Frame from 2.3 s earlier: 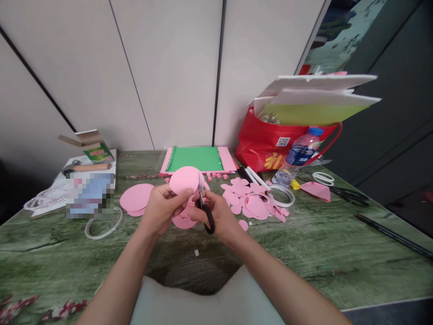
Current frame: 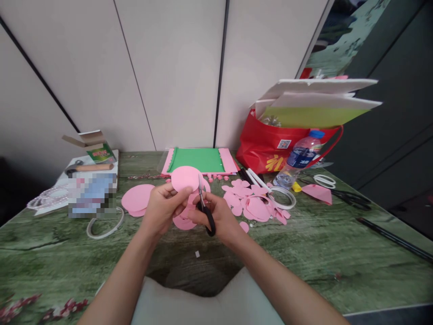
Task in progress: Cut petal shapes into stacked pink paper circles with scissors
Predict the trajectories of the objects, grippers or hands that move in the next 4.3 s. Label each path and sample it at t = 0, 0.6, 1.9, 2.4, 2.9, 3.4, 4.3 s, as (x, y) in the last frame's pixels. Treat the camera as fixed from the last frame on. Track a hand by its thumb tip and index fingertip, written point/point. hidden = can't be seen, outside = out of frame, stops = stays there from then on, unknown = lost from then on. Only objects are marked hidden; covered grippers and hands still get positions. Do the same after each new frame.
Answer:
left hand: (193, 190)/(186, 200) (190, 187)/(182, 198) (196, 192)/(194, 203) (194, 190)/(191, 203) (191, 187)/(186, 203) (195, 192)/(190, 208) (193, 189)/(186, 209)

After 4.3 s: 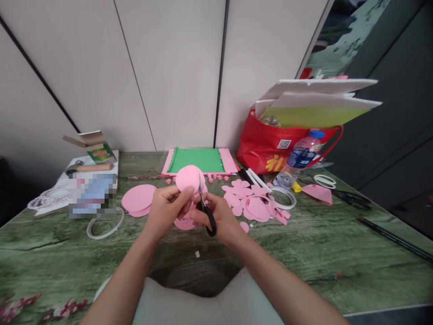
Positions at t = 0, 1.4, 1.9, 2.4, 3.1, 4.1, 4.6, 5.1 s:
left hand: (193, 189)/(186, 209) (193, 188)/(187, 205) (195, 191)/(193, 202) (193, 189)/(186, 204) (187, 184)/(185, 197) (195, 191)/(187, 205) (194, 189)/(186, 204) (187, 183)/(183, 200)
right hand: (187, 218)/(195, 205) (186, 214)/(194, 206) (191, 212)/(197, 198) (191, 210)/(199, 201) (191, 209)/(196, 205) (188, 219)/(195, 205) stops

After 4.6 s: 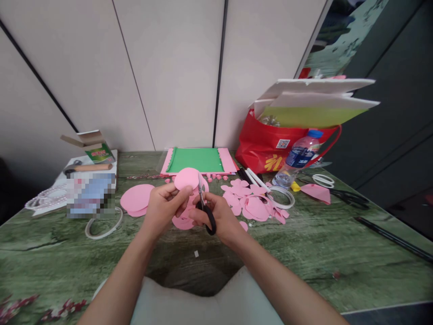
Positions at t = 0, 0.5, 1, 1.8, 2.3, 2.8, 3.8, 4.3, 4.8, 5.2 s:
right hand: (187, 216)/(195, 206) (185, 217)/(193, 208) (183, 224)/(191, 210) (185, 220)/(194, 207) (185, 217)/(193, 209) (182, 221)/(190, 208) (183, 219)/(192, 212) (183, 219)/(191, 214) (187, 220)/(194, 204) (187, 215)/(194, 210)

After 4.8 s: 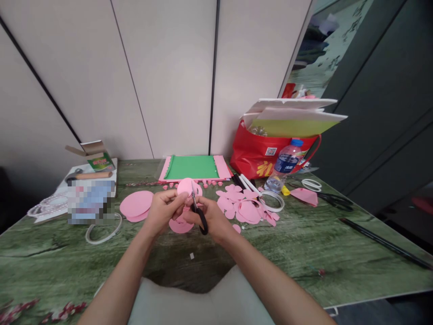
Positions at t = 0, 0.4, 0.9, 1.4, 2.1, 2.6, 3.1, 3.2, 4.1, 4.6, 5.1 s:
left hand: (188, 195)/(181, 209) (183, 190)/(179, 204) (187, 194)/(179, 208) (185, 189)/(181, 202) (173, 192)/(173, 197) (169, 187)/(171, 192) (173, 187)/(173, 195) (176, 189)/(176, 198) (153, 195)/(149, 192) (155, 204)/(143, 200) (150, 206)/(143, 202)
right hand: (182, 220)/(189, 208) (183, 217)/(190, 213) (180, 222)/(187, 212) (188, 206)/(193, 210) (202, 221)/(200, 212) (196, 204)/(202, 195) unknown

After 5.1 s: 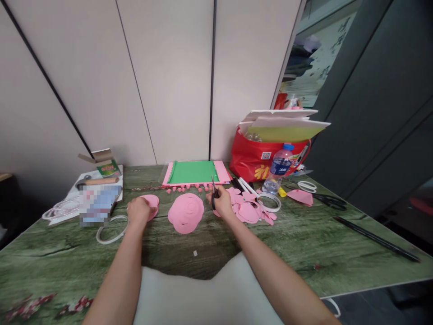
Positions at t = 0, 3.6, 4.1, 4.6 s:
left hand: (156, 208)/(149, 205) (170, 180)/(184, 180) unknown
right hand: (209, 194)/(209, 192) (195, 181)/(198, 174) (187, 214)/(194, 207) (194, 214)/(199, 207)

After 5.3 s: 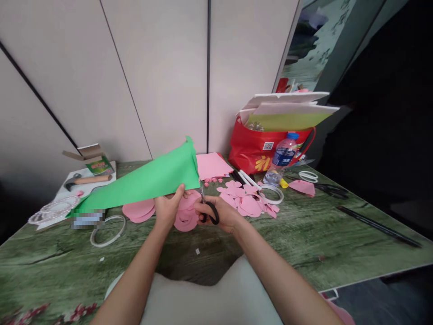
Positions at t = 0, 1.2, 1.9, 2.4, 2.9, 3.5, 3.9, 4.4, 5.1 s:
right hand: (193, 208)/(196, 209) (193, 212)/(193, 211) (194, 216)/(195, 213) (193, 215)/(197, 213) (193, 214)/(195, 214) (193, 210)/(200, 211) (193, 207)/(202, 209) (197, 202)/(205, 204) (213, 186)/(215, 196)

